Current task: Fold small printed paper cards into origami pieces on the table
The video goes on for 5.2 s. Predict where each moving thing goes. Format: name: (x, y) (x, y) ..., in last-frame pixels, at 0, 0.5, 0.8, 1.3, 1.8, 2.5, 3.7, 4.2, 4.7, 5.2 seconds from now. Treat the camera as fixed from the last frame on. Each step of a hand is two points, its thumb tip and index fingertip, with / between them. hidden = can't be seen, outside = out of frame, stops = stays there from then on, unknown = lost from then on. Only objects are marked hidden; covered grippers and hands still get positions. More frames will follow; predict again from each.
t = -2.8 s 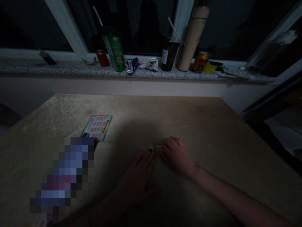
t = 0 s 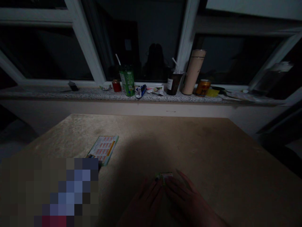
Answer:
folded green and white printed paper card: (164, 178) (164, 177) (164, 176) (164, 177) (163, 180) (161, 179) (166, 185) (167, 194) (163, 194) (163, 189)
left hand: (156, 211)/(166, 189) (154, 210)/(165, 189) (150, 207)/(164, 191) (155, 211)/(166, 190) (159, 224)/(160, 194) outside/(164, 189) (161, 209)/(170, 189) (163, 210)/(170, 194) (156, 200)/(159, 190) outside/(166, 197)
right hand: (171, 204)/(161, 188) (171, 204)/(161, 188) (171, 204)/(160, 188) (173, 204)/(160, 186) (173, 206)/(161, 187) (176, 200)/(164, 184) (172, 202)/(165, 192) (172, 210)/(164, 189) (172, 213)/(162, 191) (171, 211)/(166, 196)

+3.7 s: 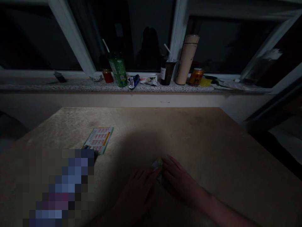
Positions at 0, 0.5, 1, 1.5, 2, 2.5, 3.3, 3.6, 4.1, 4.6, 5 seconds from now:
folded green and white printed paper card: (158, 168) (159, 175) (156, 175) (156, 172) (154, 168) (153, 163) (153, 160) stops
left hand: (153, 187)/(161, 171) (155, 188)/(161, 175) (149, 180)/(152, 172) (155, 208)/(158, 177) (155, 217)/(158, 176) (155, 205)/(158, 171) (155, 201)/(159, 170) (154, 201)/(159, 170) stops
right hand: (164, 181)/(158, 174) (163, 188)/(156, 172) (163, 189)/(155, 173) (162, 188)/(158, 177) (160, 170)/(161, 166) (158, 161)/(161, 161) (157, 157)/(158, 156) stops

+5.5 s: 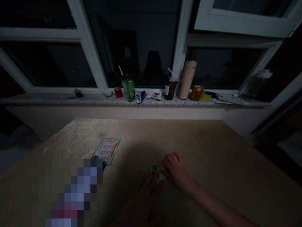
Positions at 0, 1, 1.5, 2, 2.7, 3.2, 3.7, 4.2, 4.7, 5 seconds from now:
right hand: (162, 169)/(163, 166) (162, 169)/(163, 166) (165, 177)/(159, 171) (167, 193)/(159, 175) (169, 190)/(161, 176) (169, 184)/(164, 173) (170, 182)/(165, 169) (170, 188)/(166, 183) (167, 202)/(158, 195) (171, 189)/(162, 178)

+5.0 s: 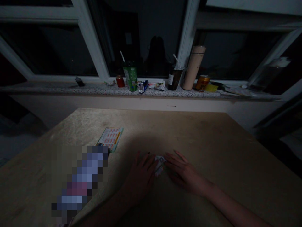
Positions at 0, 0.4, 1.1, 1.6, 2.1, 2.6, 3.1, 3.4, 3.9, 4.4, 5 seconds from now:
left hand: (156, 174)/(160, 162) (158, 174)/(161, 163) (159, 174)/(164, 169) (161, 176)/(164, 168) (163, 173)/(163, 165) (162, 163)/(161, 163) (162, 162)/(162, 160) (161, 160)/(162, 155) (160, 159)/(162, 162) (164, 170)/(162, 159) (163, 168)/(164, 154)
right hand: (172, 174)/(163, 164) (170, 175)/(164, 170) (170, 174)/(164, 170) (170, 175)/(167, 170) (171, 173)/(170, 172) (168, 165)/(169, 163) (167, 164)/(170, 166) (168, 161)/(173, 165) (167, 164)/(171, 171) (168, 164)/(172, 170) (169, 161)/(169, 158)

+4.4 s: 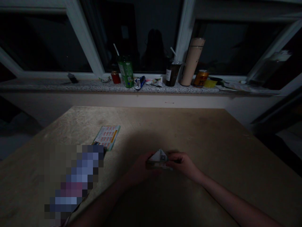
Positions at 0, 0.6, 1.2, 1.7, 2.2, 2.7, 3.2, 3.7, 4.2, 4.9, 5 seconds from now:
folded green and white printed paper card: (159, 160) (160, 160) (158, 156) (160, 158) (160, 160) (160, 160) (160, 161) (160, 162) (162, 161) (166, 160) (166, 159)
left hand: (161, 168)/(159, 157) (160, 167)/(161, 152) (157, 158)/(161, 154) (158, 158)/(160, 153) (159, 160)/(161, 160) (159, 160)/(161, 162) (160, 162)/(161, 163) (161, 163)/(162, 164) (159, 161)/(160, 166) (160, 160)/(160, 171) (159, 159)/(160, 170)
right hand: (165, 163)/(169, 168) (166, 159)/(166, 156) (166, 159)/(165, 160) (165, 159)/(167, 160) (166, 158)/(168, 155) (165, 161)/(168, 162) (165, 160)/(168, 168) (161, 166)/(165, 171) (164, 163)/(163, 167) stops

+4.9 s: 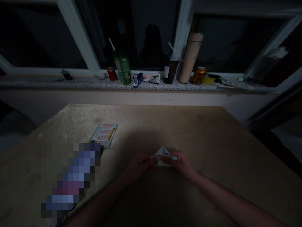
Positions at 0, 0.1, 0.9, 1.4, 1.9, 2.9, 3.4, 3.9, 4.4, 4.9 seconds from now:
folded green and white printed paper card: (163, 157) (163, 156) (160, 154) (160, 154) (159, 154) (155, 154) (154, 154) (155, 155) stops
left hand: (157, 158)/(158, 169) (156, 157)/(158, 167) (153, 152)/(157, 161) (152, 150)/(157, 159) (151, 149)/(156, 152) (157, 158)/(159, 159) (158, 160)/(158, 161) (160, 164)/(159, 163) (162, 167)/(159, 163) (156, 156)/(158, 161)
right hand: (163, 159)/(161, 163) (163, 159)/(161, 162) (166, 154)/(165, 162) (168, 151)/(167, 160) (167, 158)/(163, 155) (163, 167)/(159, 161) (162, 161)/(163, 150) (162, 161)/(166, 171) stops

